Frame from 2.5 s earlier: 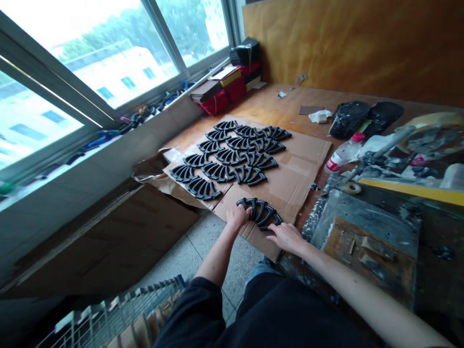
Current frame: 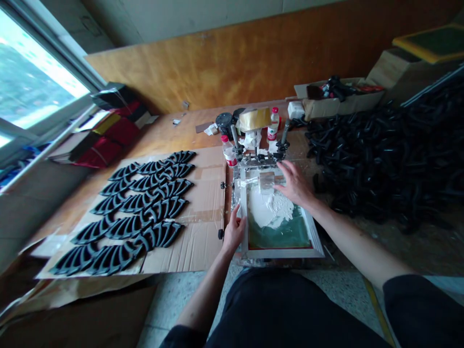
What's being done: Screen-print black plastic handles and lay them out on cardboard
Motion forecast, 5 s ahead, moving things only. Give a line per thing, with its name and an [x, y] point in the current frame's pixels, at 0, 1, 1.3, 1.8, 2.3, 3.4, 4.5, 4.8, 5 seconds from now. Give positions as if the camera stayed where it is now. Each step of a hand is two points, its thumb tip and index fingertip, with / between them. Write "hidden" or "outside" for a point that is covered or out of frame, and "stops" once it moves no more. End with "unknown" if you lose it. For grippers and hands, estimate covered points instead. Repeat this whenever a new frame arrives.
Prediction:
screen-printing frame with yellow edge: [278, 212] [279, 212] [293, 175] [293, 156] [293, 156] [276, 209] [289, 184] [297, 156] [297, 156]
small clear squeegee block: [267, 181] [263, 178] [264, 147] [264, 147] [264, 147] [262, 199] [262, 145] stops
black plastic handle: hidden hidden [269, 211] [252, 219] hidden [210, 227] stops
black plastic handle: hidden hidden hidden hidden [309, 208] hidden [268, 213] [267, 209] [250, 221]
left hand: [244, 218]/[238, 207] [243, 213]/[237, 203] [216, 174]/[234, 171] [255, 216]/[257, 225] unknown
right hand: [279, 182]/[280, 165] [266, 183]/[260, 169] unknown

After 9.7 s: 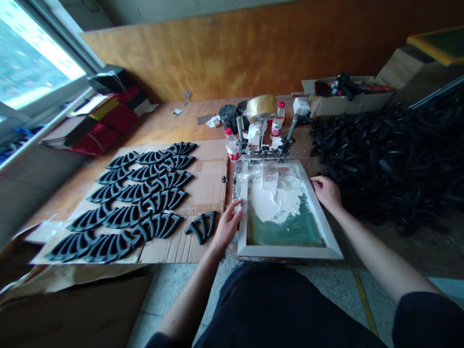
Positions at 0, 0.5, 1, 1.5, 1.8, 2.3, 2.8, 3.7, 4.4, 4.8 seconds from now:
screen-printing frame with yellow edge: [281, 206] [278, 205] [278, 205] [305, 171] [315, 148] [315, 148] [315, 148] [278, 205] [278, 206] [312, 161]
small clear squeegee block: [269, 176] [272, 214] [272, 214] [268, 136] [268, 136] [268, 136] [268, 136] [266, 198] [266, 182] [267, 142]
black plastic handle: hidden hidden hidden [271, 208] [269, 207] [178, 246] [182, 243] [188, 237] stops
black plastic handle: hidden hidden hidden hidden hidden [315, 200] [268, 210] hidden hidden [269, 206]
left hand: [242, 208]/[243, 202] [246, 215]/[242, 206] [246, 214]/[242, 205] [222, 165]/[239, 167] [253, 192]/[262, 196] [188, 234]/[197, 242] [214, 192]/[219, 197] [244, 213]/[241, 206] [244, 209]/[240, 201] [224, 163]/[239, 161]

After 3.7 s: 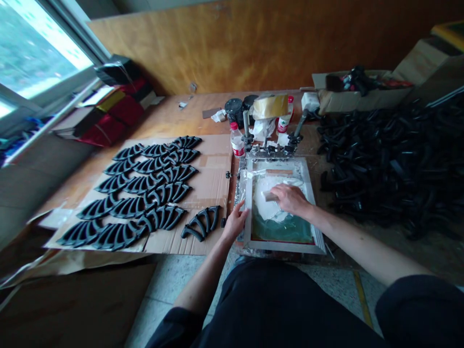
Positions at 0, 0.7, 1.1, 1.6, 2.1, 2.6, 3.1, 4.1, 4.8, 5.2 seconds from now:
screen-printing frame with yellow edge: [281, 203] [282, 203] [321, 159] [317, 149] [317, 149] [317, 149] [317, 149] [317, 149] [317, 149] [319, 159]
small clear squeegee block: [270, 195] [271, 179] [275, 139] stops
black plastic handle: [215, 216] [215, 216] [215, 216] [215, 216] [215, 216] [215, 216] [171, 212] [218, 136] [223, 138] [223, 138]
black plastic handle: [207, 218] [207, 218] [207, 218] [207, 218] [207, 218] [207, 218] [167, 216] [212, 137] [216, 139] [216, 139]
black plastic handle: [200, 223] [200, 223] [200, 223] [200, 223] [200, 223] [177, 227] [161, 219] [206, 136] [210, 140] [210, 140]
black plastic handle: [192, 231] [192, 231] [192, 231] [192, 231] [192, 231] [186, 229] [176, 225] [203, 139] stops
black plastic handle: hidden hidden [274, 204] [242, 218] [185, 238] [181, 238] [171, 234] [197, 142] stops
left hand: [247, 209]/[244, 202] [248, 205]/[243, 197] [230, 158]/[245, 156] [244, 216]/[249, 222] [193, 231]/[199, 243] [216, 227]/[205, 221] [214, 228]/[208, 220] [222, 148]/[219, 147] [221, 175]/[218, 170] [227, 146]/[240, 147]
right hand: [277, 198]/[273, 199] [274, 189]/[267, 178] unknown

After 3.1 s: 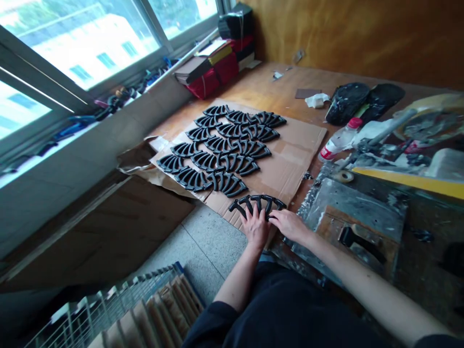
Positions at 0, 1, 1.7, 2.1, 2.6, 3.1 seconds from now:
screen-printing frame with yellow edge: [417, 179] [417, 179] [417, 179] outside [344, 236] [347, 238]
small clear squeegee block: [446, 166] [446, 166] [446, 166] [446, 166] [400, 215] [394, 266]
black plastic handle: [278, 206] [316, 131] stops
black plastic handle: [268, 205] [310, 129] stops
black plastic handle: [257, 203] [303, 124] [302, 128] stops
black plastic handle: [247, 204] [294, 124] stops
black plastic handle: [238, 208] [287, 125] stops
left hand: [268, 221]/[264, 209] [307, 140]/[303, 138] [294, 170]/[292, 163] [391, 159]/[386, 162] [329, 228]/[318, 209] [321, 226]/[315, 214]
right hand: [270, 219]/[270, 218] [266, 220]/[267, 202] [298, 219]/[298, 204] [370, 266]/[357, 254] [389, 221]/[403, 202] [374, 261]/[363, 260]

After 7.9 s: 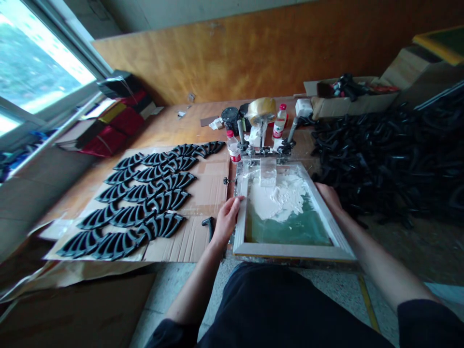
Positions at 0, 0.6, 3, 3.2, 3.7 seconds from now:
screen-printing frame with yellow edge: [284, 208] [278, 208] [299, 177] [280, 208] [278, 208]
small clear squeegee block: [268, 173] [274, 219] [269, 155] [269, 155] [270, 217]
left hand: [239, 200]/[244, 199] [246, 213]/[243, 206] [227, 171]/[243, 174] [241, 204]/[243, 200] [246, 213]/[244, 207]
right hand: [303, 186]/[305, 183] [281, 216]/[273, 219] [282, 206]/[276, 202] [302, 176]/[300, 167] [281, 218]/[275, 222]

